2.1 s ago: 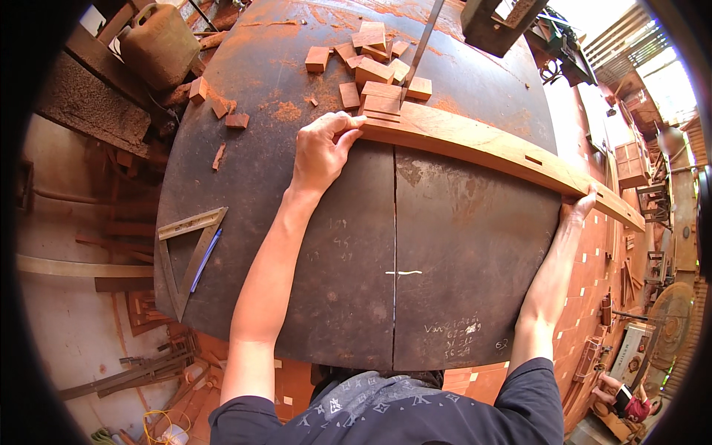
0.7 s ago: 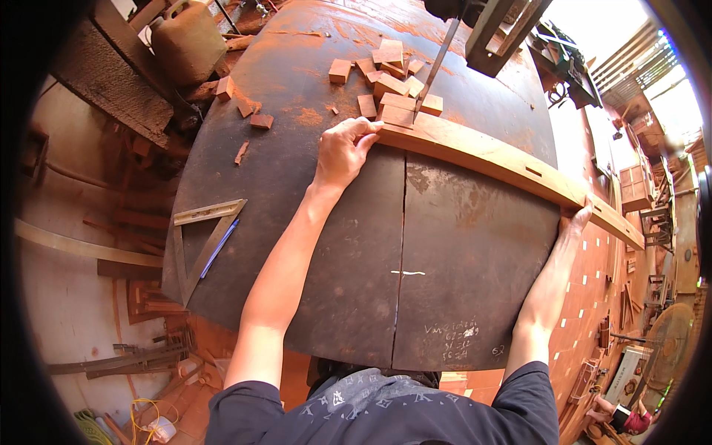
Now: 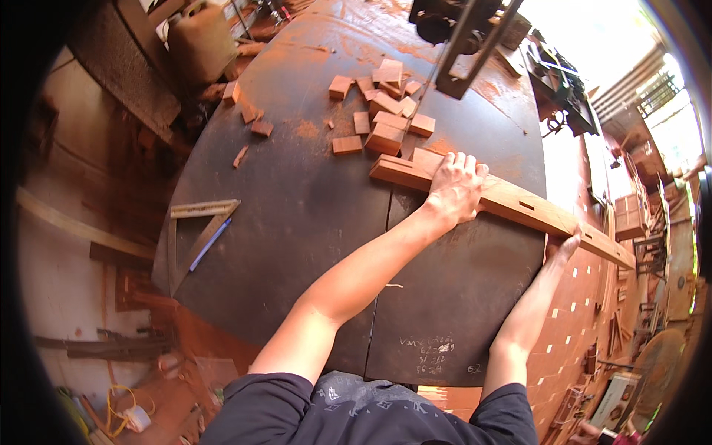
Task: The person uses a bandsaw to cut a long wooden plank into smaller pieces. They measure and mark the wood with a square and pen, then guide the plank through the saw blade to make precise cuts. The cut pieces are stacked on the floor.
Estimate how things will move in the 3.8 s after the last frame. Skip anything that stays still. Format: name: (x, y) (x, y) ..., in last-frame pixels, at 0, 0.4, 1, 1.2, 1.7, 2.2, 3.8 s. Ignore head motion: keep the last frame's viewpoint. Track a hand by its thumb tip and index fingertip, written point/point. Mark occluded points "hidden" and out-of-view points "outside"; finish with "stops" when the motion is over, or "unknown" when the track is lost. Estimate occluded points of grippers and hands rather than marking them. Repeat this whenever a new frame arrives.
long wooden plank with slotted end: (510, 201) (512, 194) (514, 190) (513, 189) (513, 189) (514, 188) hidden
left hand: (477, 206)/(477, 168) (485, 198)/(482, 164) (486, 192)/(483, 158) (486, 192)/(483, 158) (488, 192)/(484, 157) (488, 191)/(484, 156) (565, 403)/(611, 297)

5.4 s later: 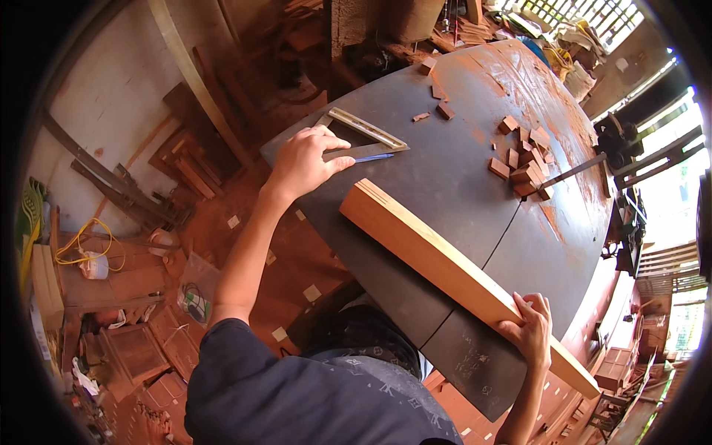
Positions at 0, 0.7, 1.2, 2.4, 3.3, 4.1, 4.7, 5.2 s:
long wooden plank with slotted end: (473, 289) (480, 269) stops
metal triangle square: (350, 137) (359, 134) (342, 87) (402, 219) (399, 228) (402, 226) stops
blue ballpoint pen: (373, 158) (373, 158) (355, 153) (460, 211) (397, 149) (405, 136) (404, 141) (409, 129)
left hand: (350, 164)/(343, 147) (360, 152)/(354, 141) (348, 107)/(334, 110) (363, 207)/(363, 218) (387, 210)/(393, 220) (385, 209)/(388, 222) stops
right hand: (493, 328)/(519, 295) (504, 286)/(518, 273) (392, 153)/(394, 151) (438, 200)/(442, 187) (378, 183)/(383, 180) (381, 173)/(387, 171) (381, 175)/(386, 172) (391, 161)/(398, 159)

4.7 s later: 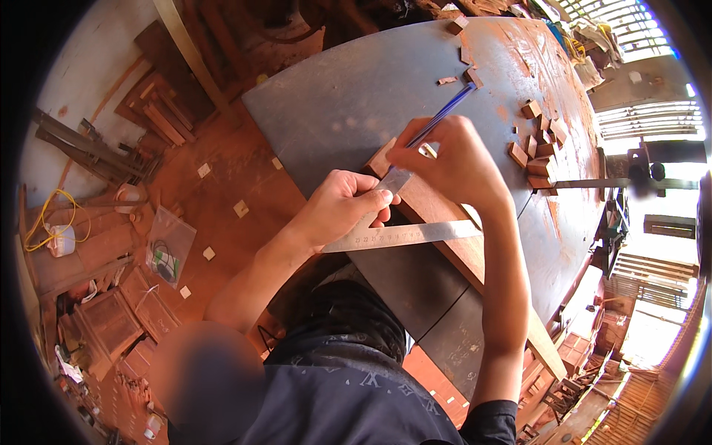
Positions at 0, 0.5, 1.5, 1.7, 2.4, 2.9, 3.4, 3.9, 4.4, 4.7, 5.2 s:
long wooden plank with slotted end: (471, 256) (471, 256) (481, 270) (471, 283) (463, 275) stops
metal triangle square: (408, 211) (410, 207) (446, 230) (440, 233) (403, 216) (405, 214) (403, 219) (404, 221) (406, 208) (343, 91) (369, 99)
blue ballpoint pen: (438, 118) (440, 101) (512, 255) (513, 258) (472, 229) (476, 228) (438, 133) (420, 128) (461, 106) (471, 81) (412, 99)
left hand: (394, 192)/(395, 206) (391, 191)/(393, 203) (409, 146)/(388, 148) (403, 184)/(378, 160) (391, 200)/(387, 214) (390, 197)/(390, 215) (386, 198)/(387, 215) (384, 201)/(385, 216) (370, 185)/(363, 213) (322, 101)/(313, 106) (377, 115)/(375, 94)
right hand: (397, 153)/(401, 148) (408, 134)/(415, 132) (487, 229)/(497, 215) (484, 233)/(494, 217) (445, 205)/(448, 190) (446, 205)/(448, 188) (396, 162)/(401, 156) (383, 165)/(395, 161) (413, 126)/(418, 131) (443, 110)/(461, 126) (415, 122)/(418, 110)

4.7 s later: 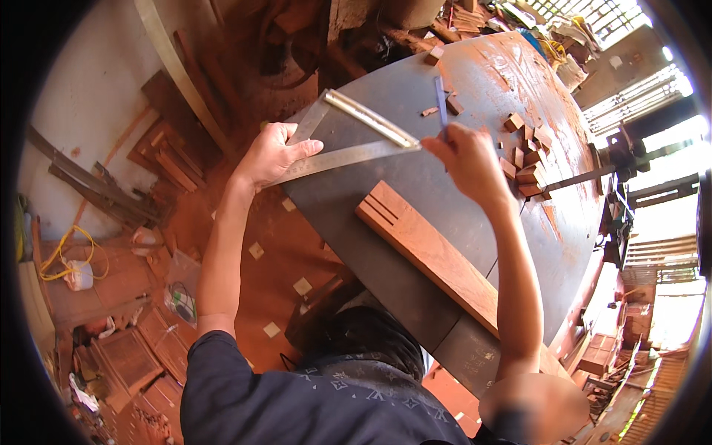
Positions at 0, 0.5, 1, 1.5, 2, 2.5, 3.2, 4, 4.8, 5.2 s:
long wooden plank with slotted end: (465, 285) (465, 285) (465, 285) (484, 305) (485, 306) (489, 309) (514, 319) stops
metal triangle square: (339, 136) (355, 139) stops
blue ballpoint pen: (443, 111) (399, 135) (411, 143) stops
pile of small wooden offcut blocks: (526, 152) (526, 152) (526, 152) (526, 152) (526, 152) (526, 152) (530, 155) (538, 116) (537, 113) (547, 120)
left hand: (322, 146)/(315, 151) (366, 154)/(364, 137) outside outside outside (490, 443)/(479, 438) (510, 185)/(514, 157) (537, 117)/(525, 94) (495, 125)/(494, 83) (533, 122)/(523, 86)
right hand: (426, 140)/(445, 152) (406, 154)/(407, 143) (439, 216)/(447, 191) (476, 297)/(491, 277) (486, 311)/(502, 298) (494, 314)/(510, 303) (460, 347)/(474, 340) (465, 353)/(478, 349) (468, 350)/(481, 345) (538, 333)/(548, 330)

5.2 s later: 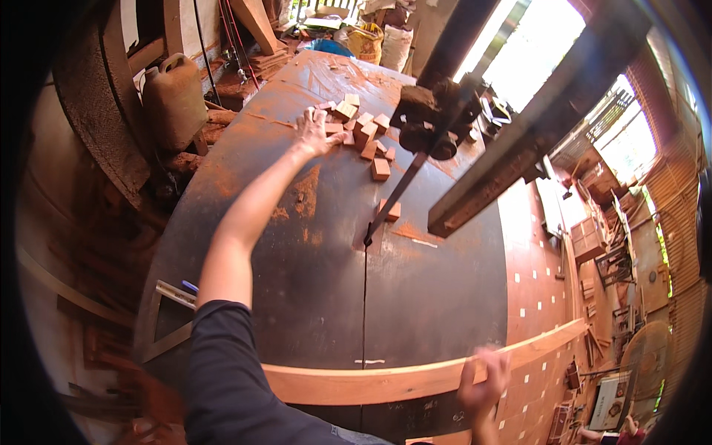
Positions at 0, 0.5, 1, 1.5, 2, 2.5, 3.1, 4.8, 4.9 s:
long wooden plank with slotted end: (417, 382) (417, 382) (417, 382) (417, 382) (417, 382) (417, 382) (417, 382) (457, 266) (458, 267)
left hand: (347, 140)/(320, 110) (268, 168)/(258, 152) outside outside outside outside outside (433, 280)/(428, 250) (434, 280)/(428, 250)
right hand: (465, 358)/(473, 352) (402, 183)/(415, 185) (442, 291)/(448, 284) (440, 303)/(445, 296) (444, 301)/(449, 293) (446, 298)/(451, 292) (464, 299)/(470, 290) (531, 272)/(523, 266) (531, 272)/(524, 266)

